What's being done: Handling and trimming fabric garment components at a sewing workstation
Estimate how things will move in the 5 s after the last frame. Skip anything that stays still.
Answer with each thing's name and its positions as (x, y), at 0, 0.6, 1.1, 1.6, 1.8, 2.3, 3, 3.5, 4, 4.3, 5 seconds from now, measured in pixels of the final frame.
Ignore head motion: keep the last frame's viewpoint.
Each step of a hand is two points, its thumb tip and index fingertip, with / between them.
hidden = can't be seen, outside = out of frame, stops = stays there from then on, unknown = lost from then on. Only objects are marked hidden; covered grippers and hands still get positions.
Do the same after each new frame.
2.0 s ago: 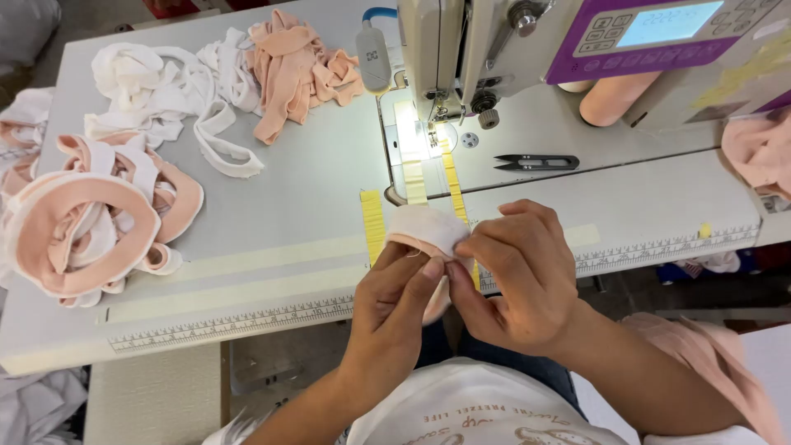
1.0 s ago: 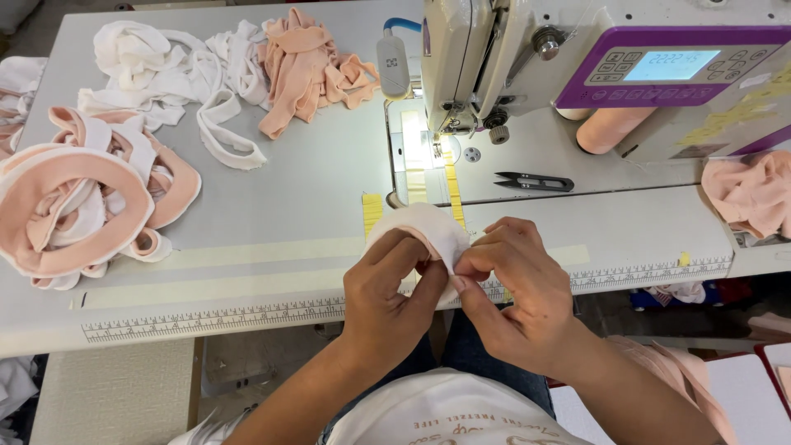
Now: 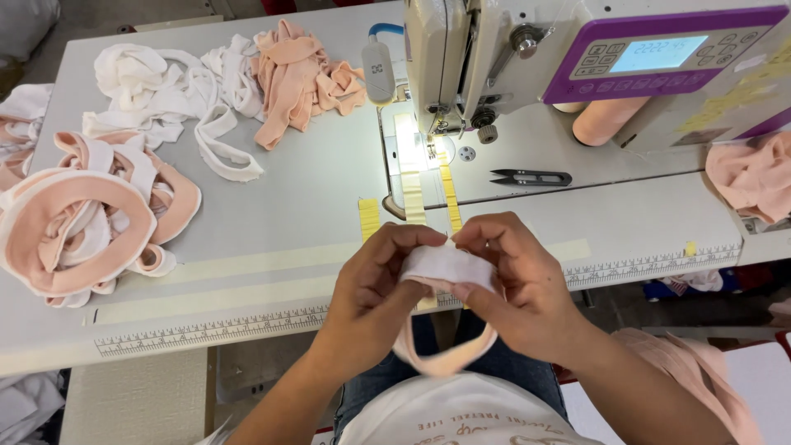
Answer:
white and peach fabric loop: (446, 297) (442, 290) (444, 288) (442, 300) (434, 294) (433, 283) (434, 276) (420, 271) (411, 228) (411, 252) (400, 212)
left hand: (417, 283)/(439, 244) (436, 286)/(445, 247) (434, 278)/(442, 259) (427, 290)/(440, 267) (430, 298)/(443, 270) (414, 279)/(430, 251) (429, 257)/(440, 260) (405, 224)/(416, 228) (421, 190)/(426, 181) (413, 221)/(419, 223) (419, 168)/(420, 156)
right hand: (457, 286)/(461, 239) (473, 253)/(473, 254) (459, 269)/(461, 268) (466, 279)/(466, 269) (474, 296)/(465, 294) (447, 282)/(453, 273) (449, 267)/(451, 262) (446, 272)/(446, 280) (431, 206)/(431, 205) (437, 231)/(439, 235) (434, 220)/(429, 206)

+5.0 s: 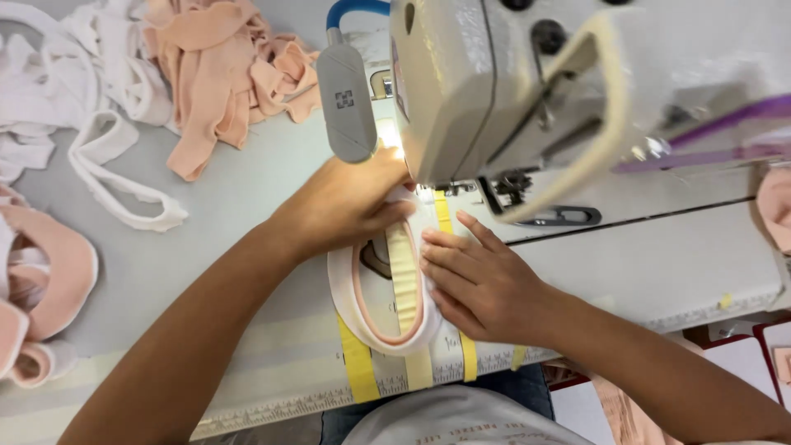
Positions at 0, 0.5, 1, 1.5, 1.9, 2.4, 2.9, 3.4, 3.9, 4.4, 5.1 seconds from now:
white and peach fabric loop: (384, 274) (388, 235) (391, 220) (391, 220) (399, 226) (402, 220) (362, 421) outside outside outside outside
left hand: (407, 207)/(408, 185) (392, 152)/(378, 154) (387, 141)/(397, 135) (390, 131)/(388, 137) (393, 130)/(390, 125) (392, 125)/(390, 113) (307, 321)/(331, 315) outside outside outside outside
right hand: (431, 293)/(423, 269) (432, 279)/(421, 257) (437, 263)/(424, 229) (433, 264)/(422, 230) (433, 256)/(420, 233) (441, 249)/(425, 226) (403, 331)/(395, 261) outside outside (510, 436)/(497, 435) (600, 386)/(606, 396)

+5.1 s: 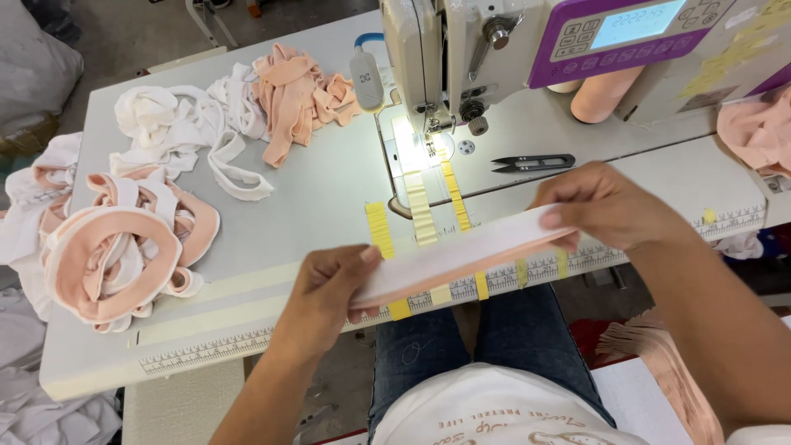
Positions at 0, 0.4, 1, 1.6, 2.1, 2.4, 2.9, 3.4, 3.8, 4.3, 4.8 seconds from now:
white and peach fabric loop: (462, 258) (494, 251) (382, 244) (398, 230) (395, 231) (395, 231) (395, 231) (395, 231) (414, 221) (389, 252) (418, 237)
black thread snips: (534, 163) (534, 163) (534, 163) (534, 163) (526, 162) (494, 203) (412, 256) (520, 177) (551, 167) stops
left hand: (374, 253)/(373, 295) (445, 309)/(462, 312) (328, 206)/(334, 179) (388, 231)/(346, 183) (392, 256)/(390, 252) (388, 257)/(388, 257) (388, 260)/(389, 260) (352, 212)/(345, 209) (389, 202)/(398, 201) (284, 239)/(294, 218) (325, 247)/(328, 239)
right hand: (542, 223)/(553, 237) (521, 168)/(522, 186) (429, 286)/(432, 296) (449, 272)/(450, 285) (543, 172)/(527, 158) (507, 207)/(490, 197) (410, 264)/(427, 259) (524, 186)/(536, 180) (479, 207)/(460, 169) (492, 232)/(476, 246) (514, 198)/(522, 230)

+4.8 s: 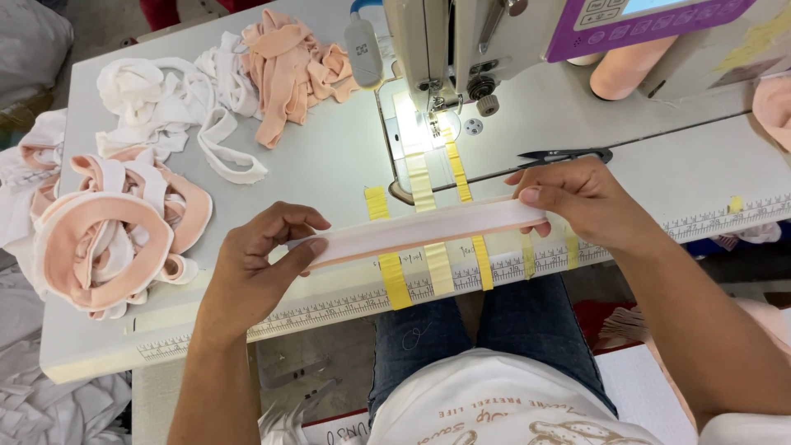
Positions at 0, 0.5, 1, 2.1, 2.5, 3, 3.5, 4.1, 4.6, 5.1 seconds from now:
white and peach fabric loop: (418, 231) (443, 226) (372, 212) (430, 281) (412, 259) (410, 265) (448, 287) (444, 273) (405, 247) (427, 257)
left hand: (319, 241)/(323, 233) (354, 253)/(369, 231) (350, 215)/(356, 157) (350, 224)/(353, 185) (309, 261)/(322, 267) (322, 264)/(313, 285) (455, 309)/(444, 291) (467, 289)/(469, 264) (300, 249)/(299, 263) (423, 271)/(438, 241)
right hand: (522, 189)/(529, 224) (525, 163)/(534, 195) (419, 285)/(389, 232) (444, 255)/(437, 260) (506, 245)/(497, 257) (501, 249)/(505, 260) (464, 285)/(456, 289) (456, 275)/(444, 282) (513, 238)/(496, 248) (445, 260)/(432, 275)

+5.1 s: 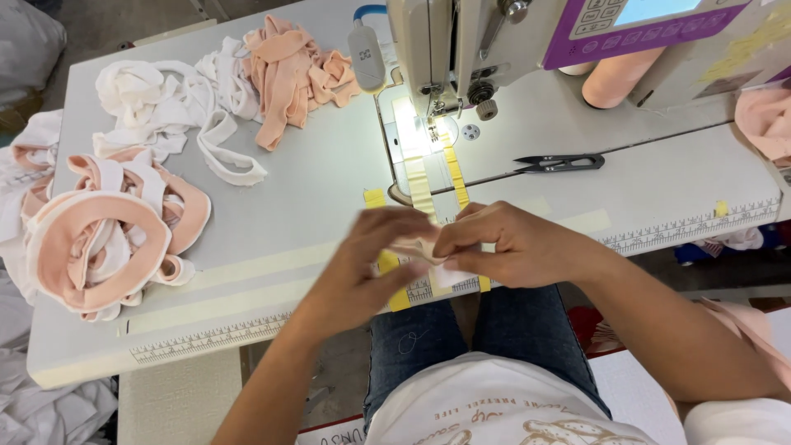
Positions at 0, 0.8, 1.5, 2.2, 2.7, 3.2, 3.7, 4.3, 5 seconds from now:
white and peach fabric loop: (426, 255) (400, 206) (396, 175) (385, 167) (391, 169) (389, 156) (340, 149) (333, 138) (327, 125)
left hand: (423, 268)/(436, 239) (337, 198)/(332, 210) (393, 170)/(385, 158) (357, 136)/(354, 149) (354, 131)/(355, 148) (321, 129)/(334, 115) (316, 102)/(347, 98) (317, 107)/(326, 82) (268, 91)/(271, 65)
right hand: (443, 257)/(431, 272) (465, 195)/(461, 203) (447, 155)/(437, 158) (437, 160)/(465, 167) (446, 163)/(459, 180) (439, 163)/(454, 167) (375, 196)/(365, 162) (368, 180)/(378, 188) (393, 141)/(400, 163)

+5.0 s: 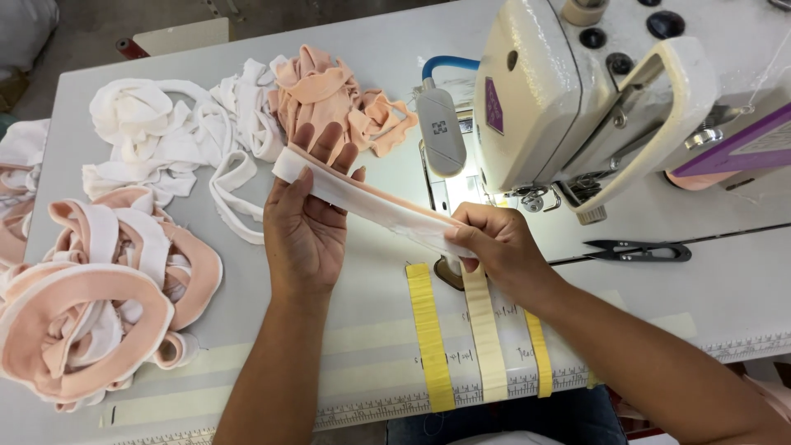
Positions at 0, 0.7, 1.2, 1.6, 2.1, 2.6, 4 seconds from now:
white and peach fabric loop: (373, 206) (367, 212) (367, 222) (331, 218) (416, 249) (359, 236) (416, 243)
left hand: (308, 169)/(310, 132) (268, 158)/(307, 142) (300, 248)/(300, 254) (198, 217)/(222, 247) (358, 184)/(353, 211) (260, 182)/(250, 202) (425, 254)/(418, 261)
right hand: (448, 227)/(453, 252) (435, 267)/(436, 273) (442, 263)/(424, 221) (439, 267)/(414, 222) (439, 295)/(452, 302) (445, 266)/(444, 275) (442, 260)/(430, 264)

